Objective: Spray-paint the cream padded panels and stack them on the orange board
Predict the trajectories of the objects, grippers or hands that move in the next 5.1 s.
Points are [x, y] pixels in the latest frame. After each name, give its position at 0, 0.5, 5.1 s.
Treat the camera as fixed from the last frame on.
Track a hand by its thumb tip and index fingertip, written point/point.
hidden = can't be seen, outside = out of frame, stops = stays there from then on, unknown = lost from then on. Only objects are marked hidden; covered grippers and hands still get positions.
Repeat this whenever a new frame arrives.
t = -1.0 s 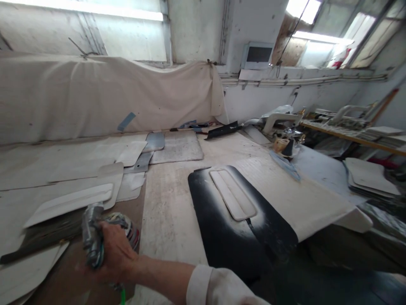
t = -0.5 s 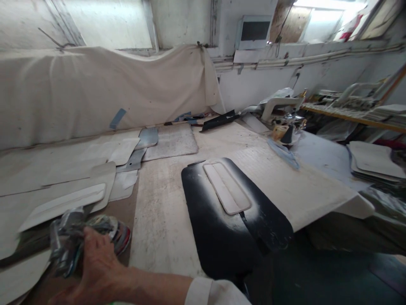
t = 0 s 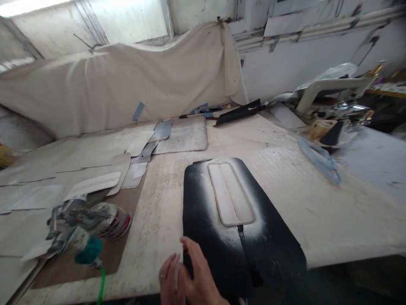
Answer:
left hand: [180, 269]/[175, 258] [187, 252]/[182, 240] [195, 260]/[199, 248]
right hand: [185, 269]/[182, 242] [229, 288]/[211, 268] unknown

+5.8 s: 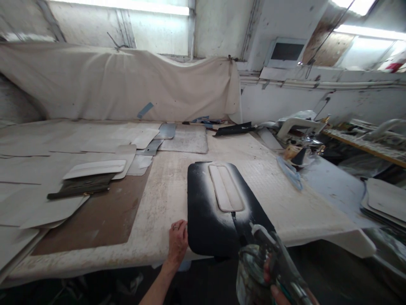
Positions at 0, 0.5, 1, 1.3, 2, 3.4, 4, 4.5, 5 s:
spray gun with paint can and green hose: hidden hidden [249, 247] [247, 248] hidden [283, 273] [275, 272] [260, 267] [260, 267]

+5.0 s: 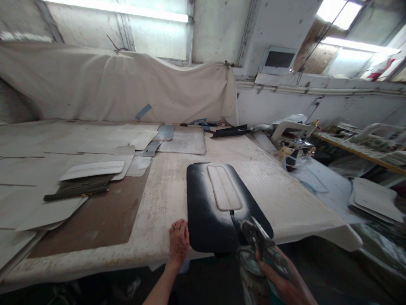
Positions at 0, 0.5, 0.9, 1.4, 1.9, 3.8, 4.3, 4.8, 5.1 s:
spray gun with paint can and green hose: [259, 257] [260, 256] [272, 254] [256, 251] [238, 221] [121, 197] [123, 193] [125, 190] [125, 190]
right hand: [259, 258]/[258, 254] [260, 255]/[261, 253] [272, 253]/[274, 254] [254, 253]/[255, 251] [233, 215]/[233, 218] [104, 192]/[105, 188] unknown

